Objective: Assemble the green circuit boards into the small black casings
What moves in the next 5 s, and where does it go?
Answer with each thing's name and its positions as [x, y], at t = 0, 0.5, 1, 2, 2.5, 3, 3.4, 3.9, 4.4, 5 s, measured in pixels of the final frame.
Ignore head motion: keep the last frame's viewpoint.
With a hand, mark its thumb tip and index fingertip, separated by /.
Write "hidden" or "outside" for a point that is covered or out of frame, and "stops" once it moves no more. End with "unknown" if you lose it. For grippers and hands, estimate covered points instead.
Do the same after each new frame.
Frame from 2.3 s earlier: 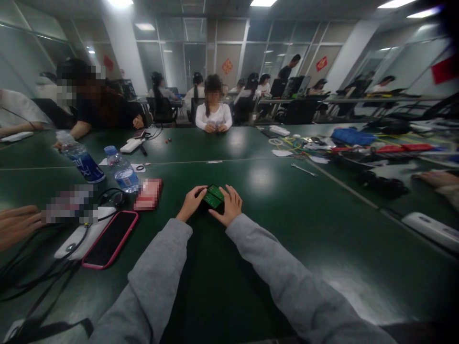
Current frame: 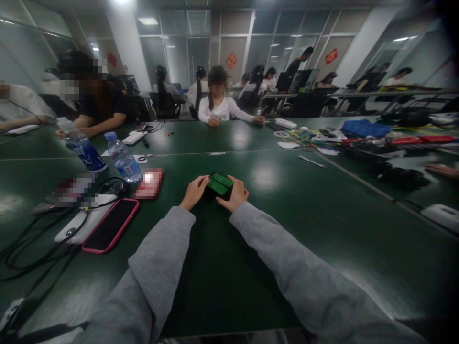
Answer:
small black casing: [216, 191] [216, 191] [209, 193] [206, 192] [205, 188] [205, 187] [206, 188] stops
green circuit board with display: [217, 187] [217, 186] [213, 187] [207, 187] [203, 183] [203, 182] [203, 183] [203, 182] [204, 183] [207, 188]
left hand: [207, 178]/[210, 176] [204, 177]/[210, 176] [208, 181]/[211, 177] [201, 177]/[206, 175] [211, 183]/[198, 171] [211, 186]/[202, 173] [210, 185]/[202, 173] [210, 185]/[203, 173] [210, 185]/[204, 173] [202, 180]/[206, 176]
right hand: [218, 197]/[229, 177] [118, 230]/[111, 220] [207, 195]/[203, 184] [222, 195]/[230, 177] [238, 191]/[234, 175] [229, 185]/[236, 176] [234, 191]/[232, 173] [227, 190]/[225, 177] [226, 190]/[224, 178] [206, 200]/[210, 183]

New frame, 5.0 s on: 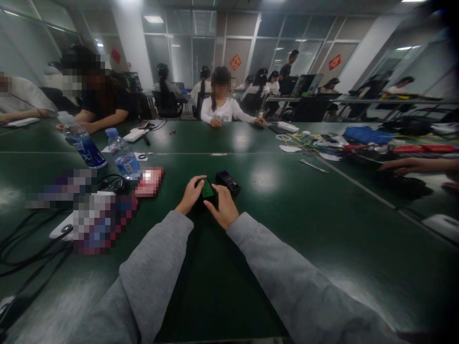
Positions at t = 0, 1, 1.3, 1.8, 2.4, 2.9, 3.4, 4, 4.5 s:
small black casing: [228, 183] [228, 183] [228, 183] [228, 183] [228, 183] [224, 182] [223, 183] [239, 180] [241, 179]
small black casing: [206, 192] [208, 189] [215, 188] [205, 189] [207, 187] [206, 184] [207, 185] [180, 182] [184, 180]
left hand: [203, 181]/[206, 177] [205, 181]/[203, 177] [205, 183]/[204, 176] [199, 181]/[202, 177] [204, 179]/[202, 174] [213, 186]/[210, 176] [216, 197]/[213, 178] [192, 189]/[186, 176] [209, 199]/[211, 188]
right hand: [206, 201]/[211, 184] [209, 198]/[214, 185] [215, 199]/[219, 181] [207, 205]/[202, 190] [209, 202]/[211, 185] [224, 189]/[226, 175] [224, 193]/[225, 176] [239, 187]/[245, 174] [224, 193]/[221, 180]

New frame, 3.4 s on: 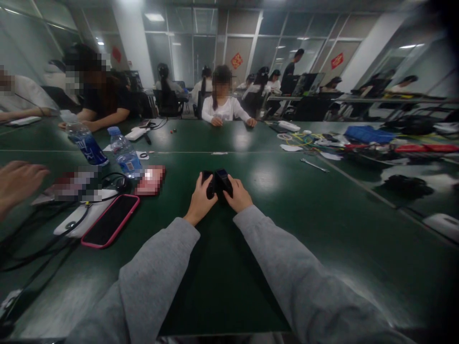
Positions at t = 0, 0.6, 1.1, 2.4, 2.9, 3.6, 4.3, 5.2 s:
small black casing: [224, 182] [240, 178] [242, 177] [244, 173] [224, 176] stops
small black casing: [209, 183] [182, 180] [186, 178] [182, 174] [193, 175] stops
green circuit board with display: [228, 178] [228, 178] [223, 180] [235, 178] [216, 182] stops
green circuit board with display: hidden [206, 184] [206, 183] [194, 180] [203, 182] stops
left hand: [217, 195]/[214, 176] [194, 187]/[188, 175] [210, 197]/[212, 186] [202, 189]/[199, 182] [207, 194]/[207, 184] stops
right hand: [225, 191]/[227, 175] [241, 185]/[246, 172] [225, 191]/[222, 178] [232, 185]/[240, 175] [220, 195]/[221, 181] stops

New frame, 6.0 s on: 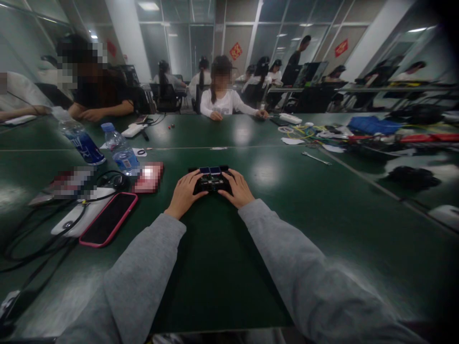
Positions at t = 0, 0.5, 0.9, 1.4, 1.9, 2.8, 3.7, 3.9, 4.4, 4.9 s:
left hand: [206, 192]/[204, 175] [202, 190]/[199, 172] [202, 190]/[198, 173] [202, 190]/[199, 173] [203, 192]/[201, 173] [196, 188]/[200, 173] [203, 192]/[201, 172] stops
right hand: [219, 191]/[222, 173] [223, 191]/[221, 175] [228, 190]/[222, 174] [227, 190]/[222, 174] [227, 189]/[222, 173] [227, 189]/[227, 172] [226, 190]/[223, 173] [223, 191]/[223, 172] stops

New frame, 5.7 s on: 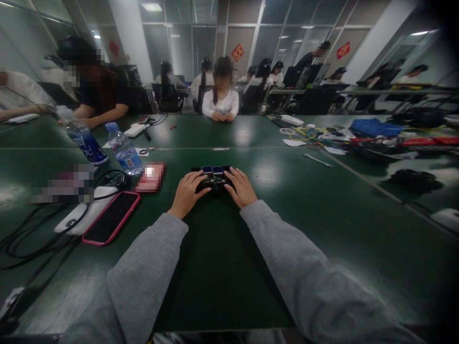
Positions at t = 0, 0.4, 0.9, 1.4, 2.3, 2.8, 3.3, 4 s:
small black casing: [227, 173] [228, 176] [228, 175] [233, 176] [244, 175] [282, 206] [385, 206] [394, 214]
left hand: [209, 189]/[207, 176] [196, 177]/[194, 177] [196, 179]/[195, 181] [195, 179]/[195, 181] [194, 178]/[195, 179] [186, 175]/[189, 183] stops
right hand: [226, 185]/[224, 172] [226, 185]/[228, 173] [223, 191]/[225, 174] [234, 184]/[235, 171] [246, 174]/[254, 168] [287, 216]/[285, 197] [359, 205]/[373, 185] [223, 188]/[224, 180]

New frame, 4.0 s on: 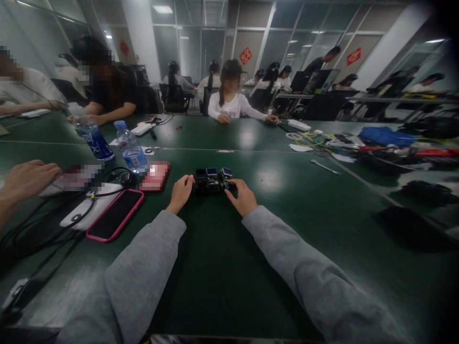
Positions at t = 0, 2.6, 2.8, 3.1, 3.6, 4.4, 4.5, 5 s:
small black casing: [409, 227] hidden hidden [261, 177] [250, 177] [251, 179] [248, 177] [246, 176]
green circuit board with display: [227, 179] hidden hidden [264, 173] [252, 173] [252, 174] [249, 173] [246, 172]
left hand: [192, 176]/[194, 184] [193, 177]/[194, 185] [193, 178]/[194, 186] [193, 178]/[195, 186] [194, 178]/[195, 185] [191, 175]/[188, 186] [190, 175]/[185, 184] [182, 170]/[173, 175]

